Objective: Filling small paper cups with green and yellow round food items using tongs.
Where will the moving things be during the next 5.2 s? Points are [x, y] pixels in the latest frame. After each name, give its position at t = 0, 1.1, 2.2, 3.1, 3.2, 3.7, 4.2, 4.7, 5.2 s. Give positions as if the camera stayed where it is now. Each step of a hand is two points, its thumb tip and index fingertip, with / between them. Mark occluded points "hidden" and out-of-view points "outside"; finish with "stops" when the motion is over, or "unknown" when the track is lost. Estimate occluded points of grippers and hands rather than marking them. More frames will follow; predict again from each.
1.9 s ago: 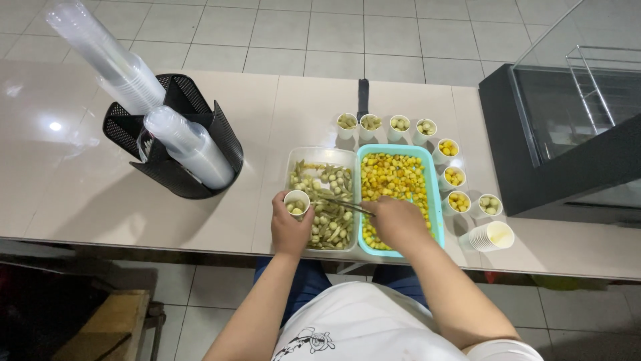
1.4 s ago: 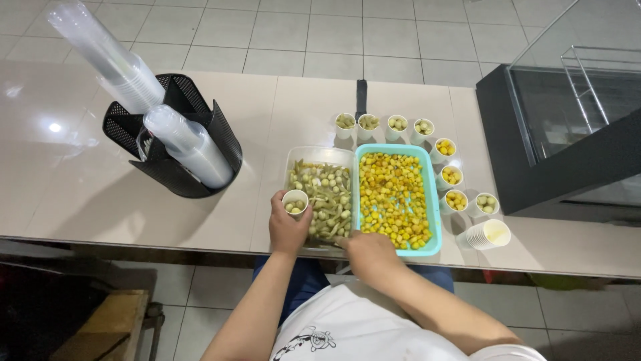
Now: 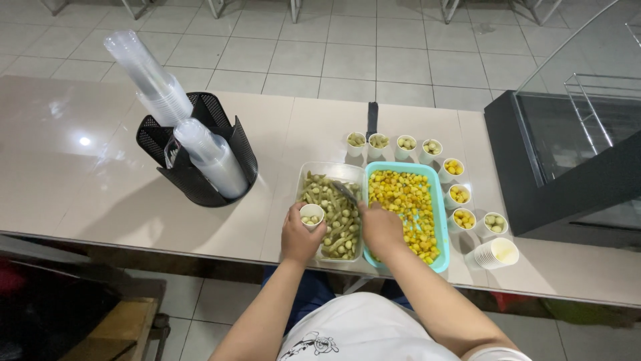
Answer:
small white paper cup: [311, 217] [309, 215] [305, 208] [306, 208] [306, 208] [309, 208] [309, 208] [301, 208] [303, 208]
metal tongs: [354, 200] [342, 244] [354, 223] [351, 213] [351, 214] [362, 208] [360, 213] [338, 253] [342, 218]
left hand: [323, 222]/[304, 204] [321, 222]/[301, 202] [320, 212]/[299, 197] [319, 212]/[299, 197] [319, 212]/[299, 197] [320, 214]/[301, 197] [321, 214]/[301, 197] [316, 211]/[294, 197] [316, 213]/[295, 197]
right hand: [369, 216]/[362, 207] [360, 256]/[345, 240] [371, 244]/[365, 228] [359, 230]/[362, 217] [359, 231]/[362, 217] [377, 232]/[380, 212] [376, 235]/[376, 215] [359, 262]/[341, 249] [355, 240]/[352, 221]

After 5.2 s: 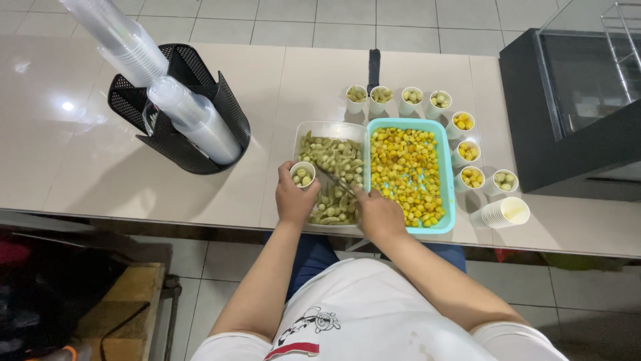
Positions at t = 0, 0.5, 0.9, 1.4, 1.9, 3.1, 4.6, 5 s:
metal tongs: [344, 185] [363, 164] [359, 160] [353, 202] [354, 212] [375, 167] [360, 178] [344, 185]
right hand: [358, 207]/[354, 187] [373, 186]/[372, 168] [375, 179]/[367, 163] [371, 217]/[358, 202] [369, 222]/[360, 210] [387, 187]/[388, 168] [371, 201]/[373, 181] [363, 211]/[366, 188]

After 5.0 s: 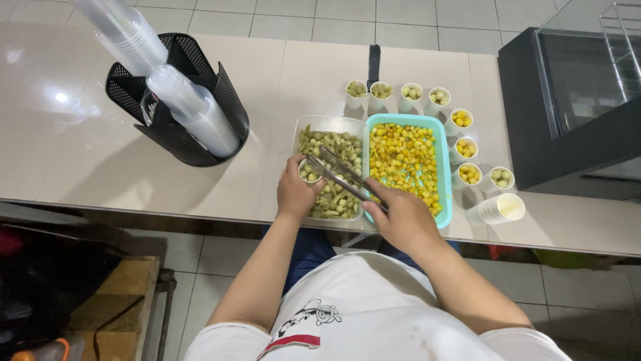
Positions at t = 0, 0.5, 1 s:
metal tongs: [347, 178] [357, 199] [342, 203]
right hand: [365, 205]/[368, 182] [371, 214]/[366, 197] [350, 216]/[343, 197]

